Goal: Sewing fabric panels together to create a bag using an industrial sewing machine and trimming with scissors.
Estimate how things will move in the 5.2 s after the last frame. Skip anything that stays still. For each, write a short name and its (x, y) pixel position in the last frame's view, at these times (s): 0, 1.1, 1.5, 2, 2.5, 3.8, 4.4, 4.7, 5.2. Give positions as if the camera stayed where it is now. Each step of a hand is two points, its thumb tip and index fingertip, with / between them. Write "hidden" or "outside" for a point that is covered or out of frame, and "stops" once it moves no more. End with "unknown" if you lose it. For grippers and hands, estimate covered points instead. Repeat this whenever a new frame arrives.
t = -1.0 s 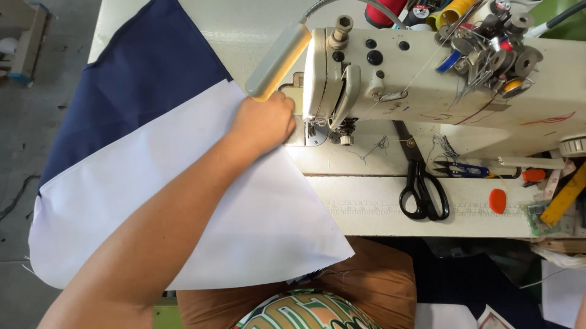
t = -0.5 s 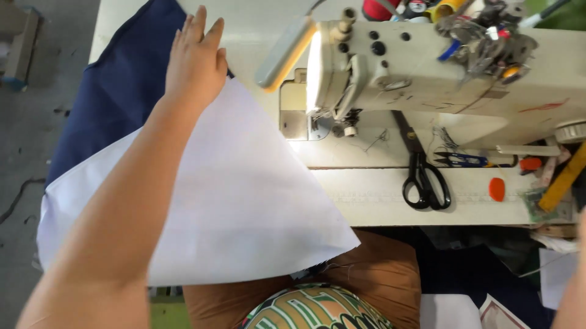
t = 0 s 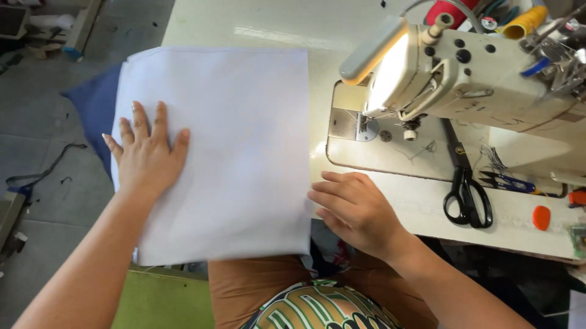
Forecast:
white and navy fabric bag panel: (212, 151) (218, 130) (222, 123) (225, 119) (227, 118) (228, 110) (238, 166) (254, 180) (254, 172)
left hand: (186, 131)/(160, 105) (273, 230)/(265, 209) (306, 190)/(296, 188) (300, 177)/(290, 180) (309, 181)/(305, 184) (312, 172)/(314, 173) (349, 180)/(355, 164) (359, 175)/(361, 155) (359, 167)/(361, 150)
right hand: (319, 209)/(311, 197) (335, 179)/(336, 178) (335, 172)/(343, 172) (335, 167)/(346, 169) (338, 170)/(343, 169) (338, 172)/(345, 167) (365, 145)/(376, 137) (375, 140)/(380, 138) (522, 178)/(524, 175)

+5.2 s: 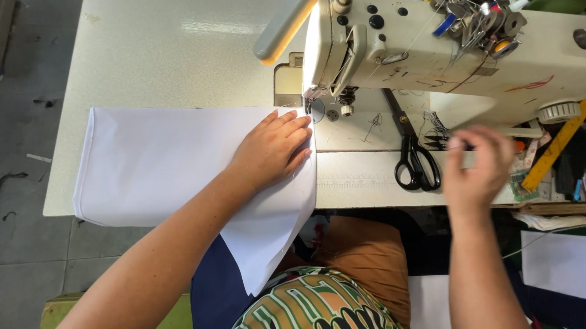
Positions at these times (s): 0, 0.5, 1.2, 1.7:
white and navy fabric bag panel: (201, 174) (199, 171) (200, 177) (188, 175)
left hand: (308, 152)/(309, 134) (307, 152)/(304, 139) (211, 177)/(186, 146) (272, 188)/(275, 169)
right hand: (459, 139)/(460, 135) (480, 148)/(475, 138) (302, 236)/(288, 237) (368, 173)/(361, 164)

